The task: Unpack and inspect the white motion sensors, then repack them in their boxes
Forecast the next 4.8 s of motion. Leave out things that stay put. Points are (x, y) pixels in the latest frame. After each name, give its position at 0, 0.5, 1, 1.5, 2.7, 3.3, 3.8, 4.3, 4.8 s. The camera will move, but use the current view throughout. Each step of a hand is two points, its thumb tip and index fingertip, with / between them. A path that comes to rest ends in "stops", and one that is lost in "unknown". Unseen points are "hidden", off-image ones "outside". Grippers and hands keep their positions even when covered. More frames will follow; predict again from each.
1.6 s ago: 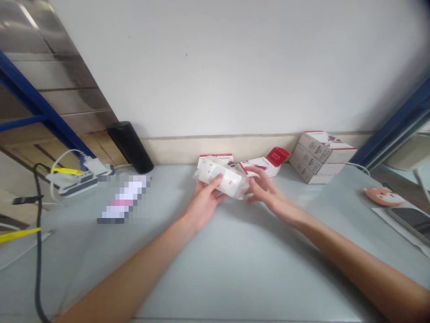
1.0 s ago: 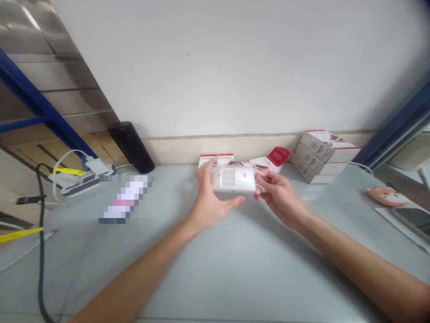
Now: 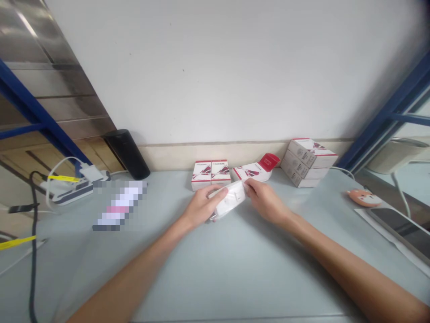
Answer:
white motion sensor in clear wrap: (228, 200) (233, 187) (233, 194) (237, 199) (230, 195) (225, 190) (219, 199) (225, 204) (227, 200)
left hand: (229, 190)/(229, 192) (219, 182)/(233, 183) (221, 193)/(230, 207) (227, 197)/(233, 227) (218, 188)/(231, 206) (211, 186)/(220, 192) (208, 186)/(215, 192) (214, 185)/(225, 194) (204, 183)/(224, 194)
right hand: (245, 186)/(249, 195) (247, 181)/(247, 179) (253, 182)/(250, 178) (256, 182)/(251, 178) (249, 178)/(248, 176) (244, 180)/(246, 172) (239, 195)/(228, 187) (247, 207)/(229, 195) (249, 204)/(235, 193)

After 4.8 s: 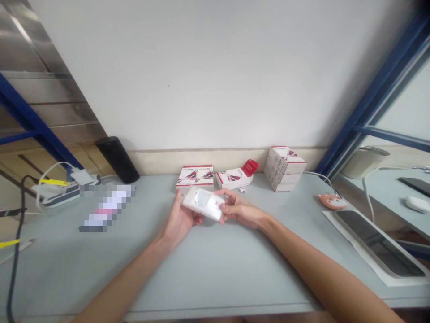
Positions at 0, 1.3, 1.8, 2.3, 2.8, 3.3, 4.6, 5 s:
white motion sensor in clear wrap: (204, 204) (228, 167) (225, 169) (217, 176) (209, 183) (201, 190) hidden hidden
red and white sensor box: (234, 178) (222, 212) (220, 208) (217, 203) (215, 198) (204, 199) (200, 204) (205, 200)
white mounting bracket: hidden hidden hidden hidden hidden hidden (198, 205) (202, 193)
left hand: (184, 189)/(202, 199) (212, 199)/(221, 200) unknown
right hand: (220, 208)/(213, 197) (234, 182)/(242, 175) (235, 183)/(237, 184) (238, 178)/(231, 180) (230, 188)/(222, 191) (231, 194)/(230, 191) (213, 211)/(204, 204) (237, 187)/(233, 181)

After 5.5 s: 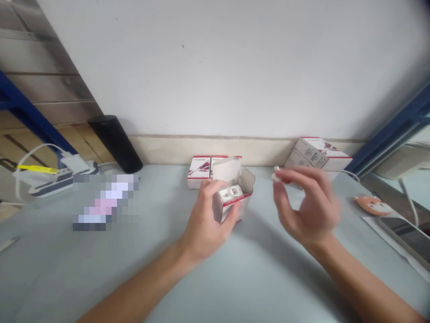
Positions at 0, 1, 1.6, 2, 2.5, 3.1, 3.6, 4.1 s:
red and white sensor box: (232, 197) (233, 199) (236, 202) (239, 203) (243, 202) (240, 195) (239, 191) (218, 171)
white mounting bracket: (231, 193) (236, 197) (239, 194) (241, 194) hidden hidden hidden hidden
left hand: (233, 205)/(226, 185) (237, 210)/(236, 192) (236, 208)/(231, 192) (237, 206)/(233, 194) (240, 209)/(230, 185) (238, 210)/(239, 192) (231, 205)/(230, 193) (194, 173)/(191, 167)
right hand: (274, 185)/(271, 173) (258, 204)/(240, 186) (257, 200)/(245, 188) (254, 200)/(246, 197) (260, 196)/(267, 183) (256, 201)/(253, 199) (246, 212)/(249, 186) (227, 205)/(232, 180)

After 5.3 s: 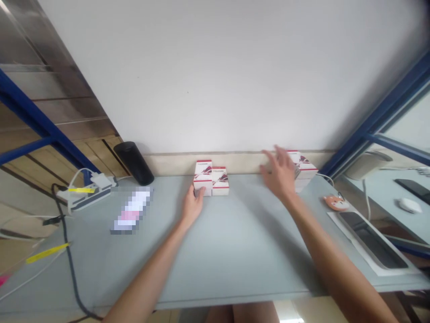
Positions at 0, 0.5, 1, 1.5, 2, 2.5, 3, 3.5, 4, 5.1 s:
red and white sensor box: (304, 165) (297, 168) (232, 204) (241, 210) (247, 216) (234, 213) (232, 207) (230, 205) (232, 205) (232, 203)
white mounting bracket: hidden hidden hidden hidden hidden (234, 215) (233, 213) (235, 211) (240, 211) (240, 208)
left hand: (204, 188)/(200, 183) (203, 187)/(190, 176) (225, 202)/(214, 188) (241, 223)/(229, 198) (244, 231)/(250, 225) (242, 225)/(234, 210) (238, 217)/(225, 220) (229, 212)/(231, 221) (231, 214)/(236, 221) (232, 213)/(239, 216)
right hand: (261, 168)/(263, 154) (287, 170)/(299, 158) (247, 198)/(230, 201) (250, 212)/(243, 200) (254, 191)/(247, 198) (253, 219)/(240, 208) (253, 210)/(249, 202) (247, 210)/(240, 203) (250, 212)/(248, 207) (248, 218)/(242, 210)

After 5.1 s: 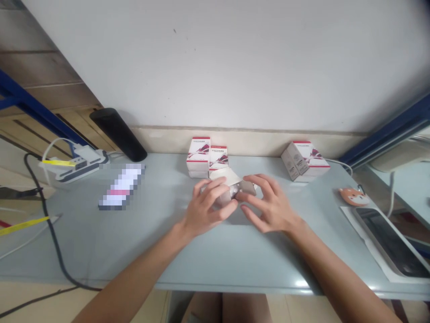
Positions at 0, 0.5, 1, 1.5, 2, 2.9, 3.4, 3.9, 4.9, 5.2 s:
red and white sensor box: (227, 188) (225, 186) (222, 182) (226, 186) (231, 189) (241, 190) (227, 191) (228, 188) (252, 163) (252, 163)
white mounting bracket: (236, 195) (240, 193) (249, 187) stops
white motion sensor: hidden hidden hidden (230, 187) (240, 188) (263, 192) (281, 167) (285, 163) (266, 182) (243, 188)
clear plastic bag: hidden hidden hidden hidden hidden (267, 191) (281, 169) (285, 165) (268, 179) (244, 185)
left hand: (226, 199)/(233, 205) (227, 196)/(231, 198) (226, 192)/(223, 191) (228, 198)/(235, 201) (234, 204)/(248, 207) (226, 195)/(245, 195) (220, 197)/(220, 172) (225, 194)/(221, 162) (246, 197)/(243, 185) (239, 190)/(243, 188)
right hand: (244, 207)/(238, 198) (249, 199)/(242, 202) (256, 178)/(254, 179) (244, 193)/(237, 182) (245, 183)/(244, 182) (289, 180)/(285, 181) (296, 158)/(295, 163) (299, 158)/(294, 160) (292, 159)/(286, 168) (262, 172)/(257, 169)

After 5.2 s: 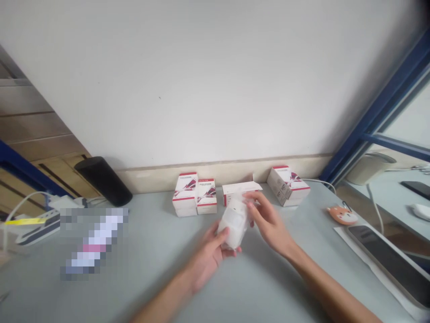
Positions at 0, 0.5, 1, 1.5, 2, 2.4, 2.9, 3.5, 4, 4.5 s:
white motion sensor: (233, 224) (236, 238) (228, 232) (223, 227) (220, 225) (218, 224) (226, 231) (237, 234) (231, 236) (226, 236)
clear plastic bag: (234, 220) (243, 227) (257, 189) (249, 180) (238, 184) stops
left hand: (229, 227)/(235, 223) (228, 227)/(243, 231) (220, 218)/(236, 218) (213, 221)/(222, 209) (213, 222)/(224, 215) (211, 223)/(218, 215) (217, 223)/(228, 217) (228, 229)/(239, 216) (224, 228)/(237, 220) (218, 229)/(230, 221)
right hand: (248, 204)/(244, 200) (255, 199)/(253, 201) (281, 183)/(280, 183) (257, 177)/(255, 171) (252, 196)/(246, 189) (249, 197)/(241, 193) (238, 200)/(237, 210) (268, 183)/(268, 192) (312, 165)/(311, 175) (307, 166)/(303, 172)

